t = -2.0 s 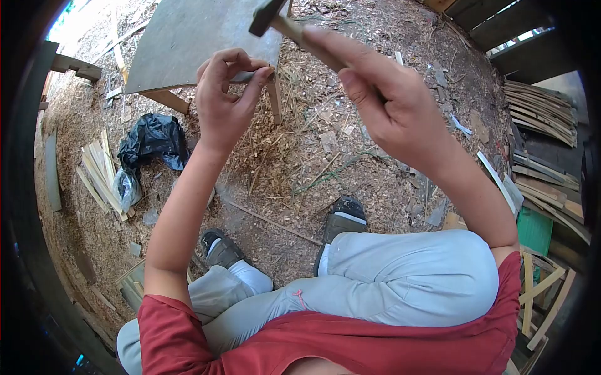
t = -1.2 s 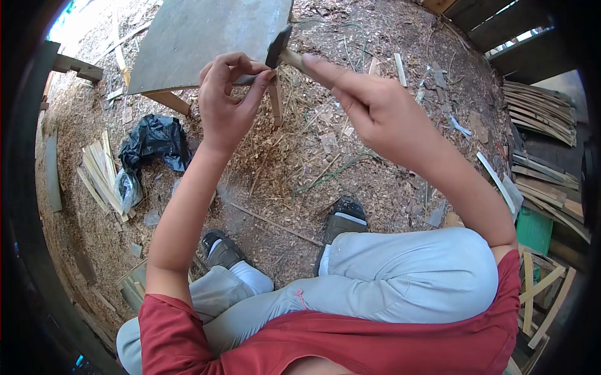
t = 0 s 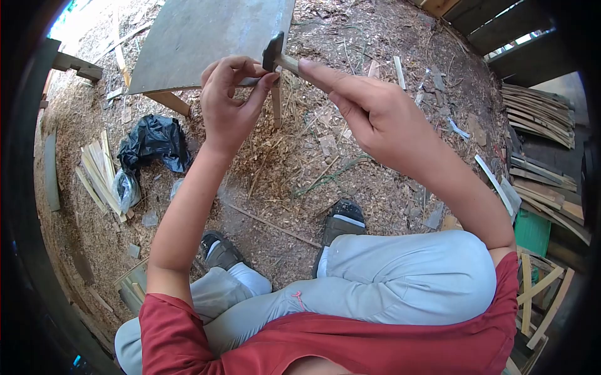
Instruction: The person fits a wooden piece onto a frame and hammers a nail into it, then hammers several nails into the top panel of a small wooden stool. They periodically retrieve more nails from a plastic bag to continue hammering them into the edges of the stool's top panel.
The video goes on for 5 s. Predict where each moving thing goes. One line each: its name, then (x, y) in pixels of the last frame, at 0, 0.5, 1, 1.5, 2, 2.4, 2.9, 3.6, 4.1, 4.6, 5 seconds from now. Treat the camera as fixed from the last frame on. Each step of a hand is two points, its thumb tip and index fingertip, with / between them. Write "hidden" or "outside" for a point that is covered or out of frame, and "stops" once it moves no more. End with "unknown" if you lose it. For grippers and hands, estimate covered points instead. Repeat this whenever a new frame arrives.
hammer with wooden handle: (297, 67) (313, 40) (298, 67) (304, 60) (317, 42) (305, 50) (317, 50) (311, 45) (298, 63) (305, 49) (314, 33)
left hand: (268, 78)/(253, 64) (268, 79)/(254, 64) (269, 78)/(253, 64) (269, 78)/(255, 66) (267, 79)/(254, 65) (269, 79)/(254, 66) (273, 81)/(272, 66) (279, 88)/(272, 74) stops
right hand: (340, 98)/(307, 61) (348, 89)/(316, 42) (343, 102)/(312, 57) (342, 98)/(310, 56) (350, 95)/(321, 50) (348, 95)/(316, 51) (348, 83)/(323, 50) (344, 85)/(316, 45) (341, 100)/(307, 65) (349, 89)/(315, 50) (347, 86)/(319, 45)

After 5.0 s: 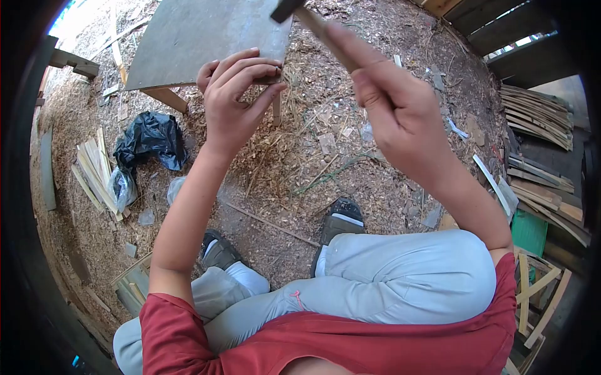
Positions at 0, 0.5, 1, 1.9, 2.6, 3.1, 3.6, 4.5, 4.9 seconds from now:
hammer with wooden handle: (321, 30) (302, 64) (310, 56) (300, 71) (301, 63) (305, 59) (318, 47) (309, 67) (300, 60)
left hand: (277, 86)/(274, 72) (279, 84)/(273, 73) (278, 85)/(274, 72) (277, 86)/(272, 73) (275, 85)/(271, 74) (278, 86)/(272, 75) (278, 91)/(261, 68) (261, 71)/(283, 81) (251, 66)/(278, 70)
right hand: (353, 85)/(326, 42) (343, 104)/(312, 71) (346, 94)/(319, 51) (341, 104)/(309, 65) (343, 105)/(309, 67) (345, 99)/(313, 54) (348, 95)/(324, 45) (338, 99)/(312, 58) (338, 93)/(304, 58)

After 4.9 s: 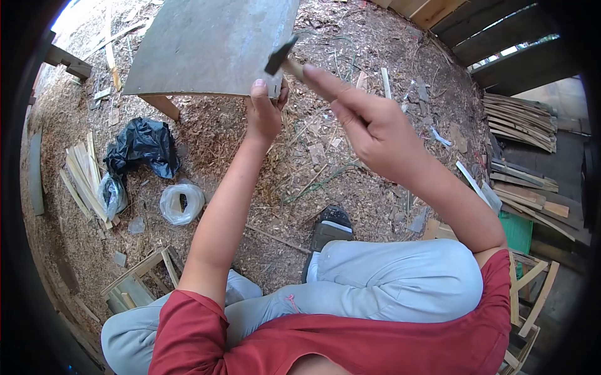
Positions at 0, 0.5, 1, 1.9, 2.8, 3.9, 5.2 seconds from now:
hammer with wooden handle: (305, 77) (340, 45) (297, 81) (334, 44) (353, 37) (363, 36) (310, 60)
right hand: (338, 109)/(310, 75) (357, 103)/(340, 45) (342, 115)/(312, 73) (351, 102)/(335, 41) (362, 93)/(356, 28) (376, 86)/(365, 13) (336, 119)/(314, 66)

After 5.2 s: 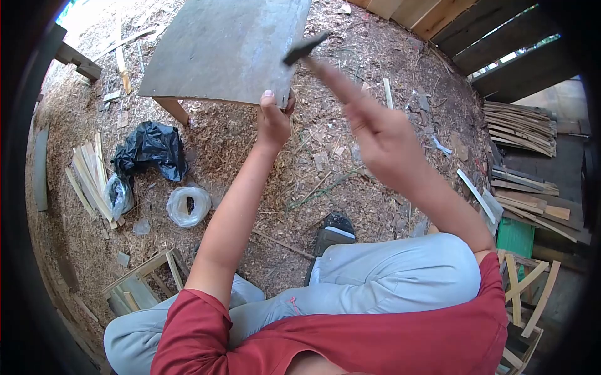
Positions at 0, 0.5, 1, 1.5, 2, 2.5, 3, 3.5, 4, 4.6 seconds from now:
hammer with wooden handle: (317, 70) (370, 59) (301, 94) (376, 53) (304, 97) (340, 55) (301, 103) (317, 68) (333, 76) (354, 56)
left hand: (265, 88)/(288, 99) (269, 90)/(291, 95) (262, 89)/(286, 96) (268, 89)/(287, 100) (264, 90)/(287, 91) (265, 90)/(287, 96) (251, 89)/(286, 97) (255, 90)/(288, 101) stops
right hand: (340, 124)/(322, 75) (353, 114)/(348, 58) (336, 130)/(307, 94) (378, 97)/(382, 36) (335, 131)/(311, 95) (360, 107)/(344, 54) (331, 135)/(307, 97) (343, 118)/(318, 75) (362, 112)/(364, 61) (363, 102)/(365, 42)

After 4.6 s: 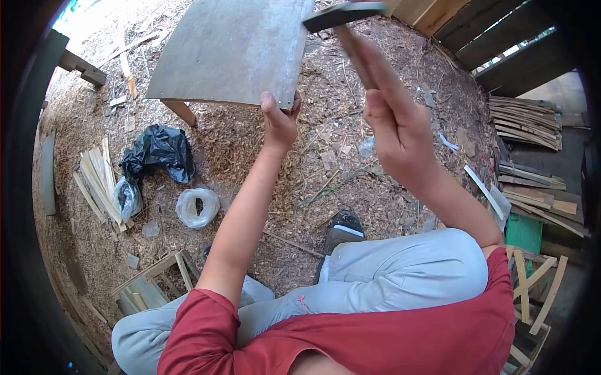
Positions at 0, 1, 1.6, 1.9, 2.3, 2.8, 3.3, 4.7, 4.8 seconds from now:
hammer with wooden handle: (355, 54) (343, 66) (307, 92) (307, 84) (304, 101) (355, 100) (355, 102) (369, 94) (394, 83)
small wooden stool with gray top: (236, 53) (235, 53) (237, 49) (237, 49) (237, 49) (232, 43) (219, 35) (238, 46) (248, 40)
left hand: (262, 92)/(294, 100) (266, 93)/(294, 90) (256, 94)/(293, 98) (256, 93)/(293, 99) (255, 93)/(291, 91) (279, 103)/(290, 86) (261, 84)/(252, 73) (238, 118)/(237, 107) (219, 112)/(223, 101)
right hand: (366, 99)/(364, 40) (352, 111)/(342, 63) (349, 122)/(323, 85) (344, 123)/(319, 80) (342, 121)/(325, 83) (361, 117)/(355, 86) (360, 117)/(354, 85) (372, 105)/(363, 98) (393, 92)/(382, 91)

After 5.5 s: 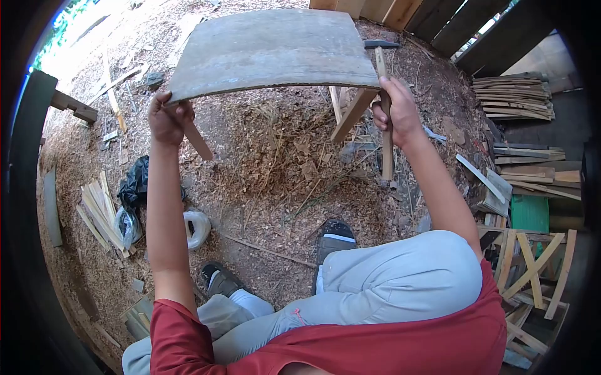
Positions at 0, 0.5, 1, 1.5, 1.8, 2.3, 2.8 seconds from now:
hammer with wooden handle: (384, 92) (379, 88) (342, 87) (340, 87) (312, 56) (191, 201) (191, 204)
small wooden stool with gray top: (274, 56) (271, 49) (245, 44) (243, 49) (226, 70) stops
left hand: (167, 91)/(180, 93) (160, 75)/(171, 79) (143, 66)/(155, 72) (142, 80)/(138, 86) (134, 177)/(133, 172) (175, 235)/(172, 230) (188, 231)/(184, 226)
right hand: (382, 79)/(377, 85) (372, 75)/(367, 80) (324, 76)/(329, 78) (317, 88)/(325, 89) (296, 61)/(299, 74) (189, 219)/(196, 206) (194, 219)/(197, 210)

